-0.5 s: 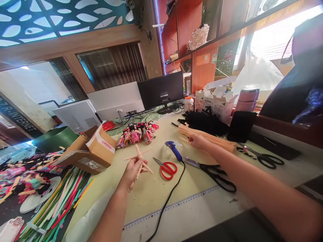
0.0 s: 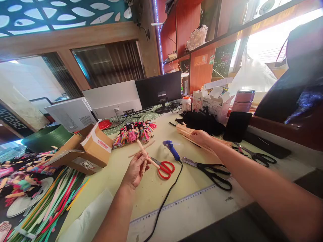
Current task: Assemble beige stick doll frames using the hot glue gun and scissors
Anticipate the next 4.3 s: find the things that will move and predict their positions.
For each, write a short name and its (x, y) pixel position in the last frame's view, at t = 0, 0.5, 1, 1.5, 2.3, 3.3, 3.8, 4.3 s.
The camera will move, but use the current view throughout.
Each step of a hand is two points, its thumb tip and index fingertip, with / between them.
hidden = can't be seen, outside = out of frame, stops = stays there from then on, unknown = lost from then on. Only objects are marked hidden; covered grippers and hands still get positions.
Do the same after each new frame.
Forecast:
beige stick doll frame: (144, 153) (143, 156) (141, 155) (129, 151) (130, 154) stops
long beige pipe cleaner: (198, 138) (195, 130) (195, 116) (168, 170) (144, 188) stops
blue hot glue gun: (170, 147) (170, 147) (170, 147) (169, 146) (168, 144) (160, 145) (155, 149) (154, 152)
left hand: (147, 154)/(146, 154) (146, 159)/(147, 158) (143, 159)/(144, 158) (132, 151)/(133, 151) (132, 154)/(133, 154) stops
right hand: (190, 135)/(191, 136) (187, 127)/(190, 127) (193, 112)/(197, 113) (155, 148)/(152, 141) (171, 154)/(177, 158) (154, 149)/(154, 148) (149, 154)/(145, 151) (148, 158)/(148, 158)

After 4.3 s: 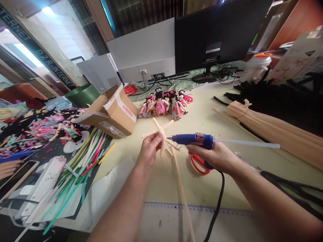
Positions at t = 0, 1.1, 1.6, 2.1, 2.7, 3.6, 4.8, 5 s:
beige stick doll frame: (162, 133) (161, 133) (155, 133) (156, 133) (156, 132) (162, 133) stops
left hand: (163, 134)/(164, 136) (161, 134)/(162, 135) (160, 134)/(156, 137) unknown
right hand: (187, 146)/(184, 144) (186, 145)/(183, 144) (187, 144)/(184, 144) (188, 143)/(185, 144) (191, 140)/(194, 149) (186, 147)/(186, 149) stops

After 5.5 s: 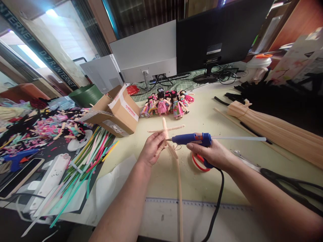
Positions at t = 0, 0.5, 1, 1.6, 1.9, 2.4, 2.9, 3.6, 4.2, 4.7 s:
beige stick doll frame: (166, 132) (165, 132) (165, 132) (165, 132) (163, 132) (157, 130) (156, 129) (161, 126) (169, 133) (172, 136)
long beige pipe cleaner: (180, 192) (180, 192) (180, 192) (180, 192) (180, 192) (180, 192) (174, 199) (216, 179) (211, 159) (222, 168)
blue hot glue gun: (197, 140) (198, 139) (198, 139) (198, 140) (218, 126) (222, 128) stops
left hand: (167, 133)/(167, 133) (165, 133)/(167, 133) (165, 133)/(166, 134) (164, 132)/(165, 132) (162, 131)/(163, 132) (156, 130)/(158, 130) (155, 129)/(157, 129) (160, 126)/(161, 128) (168, 134)/(170, 137) (171, 135)/(172, 139)
right hand: (186, 145)/(185, 146) (187, 144)/(186, 145) (187, 144)/(185, 145) (187, 144)/(185, 143) (207, 129)/(207, 130) (218, 134)/(228, 140) (176, 158)/(183, 162) (186, 136)/(181, 132) (182, 143)/(184, 147) (178, 145)/(186, 150)

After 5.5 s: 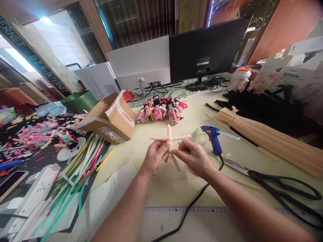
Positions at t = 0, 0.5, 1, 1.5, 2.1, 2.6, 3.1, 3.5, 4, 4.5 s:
long beige pipe cleaner: (220, 173) (222, 173) (224, 173) (223, 173) (224, 173) (223, 173) (224, 173) (196, 173) (196, 171) (201, 177)
left hand: (169, 142)/(171, 146) (170, 144)/(174, 144) (173, 151)/(175, 144) (173, 151)/(174, 146) (175, 151)/(177, 146) (173, 153)/(175, 148) (175, 153)/(178, 149) (173, 153)/(176, 149) (174, 154)/(176, 149) (177, 153)/(179, 150)
right hand: (174, 150)/(183, 155) (176, 150)/(185, 154) (177, 150)/(181, 153) (176, 150)/(176, 151) (175, 150)/(177, 152) (175, 150)/(176, 152) (175, 151)/(177, 153) (177, 150)/(175, 152) (177, 150)/(179, 153) (178, 150)/(179, 153)

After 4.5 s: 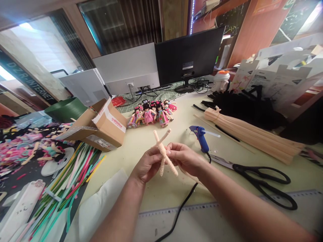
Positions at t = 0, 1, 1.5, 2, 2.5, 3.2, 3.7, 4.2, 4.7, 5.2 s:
beige stick doll frame: (161, 148) (157, 143) (157, 143) (157, 143) (158, 143) (160, 146) (156, 143) stops
long beige pipe cleaner: (189, 175) (180, 172) (184, 178) (180, 179) (182, 173) (193, 176) (181, 172) (181, 177) stops
left hand: (165, 154)/(168, 151) (160, 147)/(160, 145) (161, 148)/(162, 146) (158, 148)/(159, 146) (159, 148)/(160, 145) (163, 153)/(163, 149) (160, 148)/(159, 146) (161, 148)/(159, 147) (161, 149)/(160, 146) (160, 151)/(159, 149)
right hand: (166, 152)/(168, 154) (162, 150)/(162, 151) (163, 149)/(165, 156) (161, 154)/(160, 150) (161, 151)/(162, 156) (166, 150)/(167, 151) (165, 151)/(164, 151) (163, 147)/(166, 154) stops

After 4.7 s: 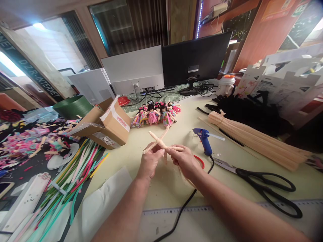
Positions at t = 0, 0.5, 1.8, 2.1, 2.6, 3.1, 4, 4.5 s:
long beige pipe cleaner: (185, 178) (186, 180) (188, 181) (186, 180) (182, 165) (185, 171) (181, 187) (182, 186)

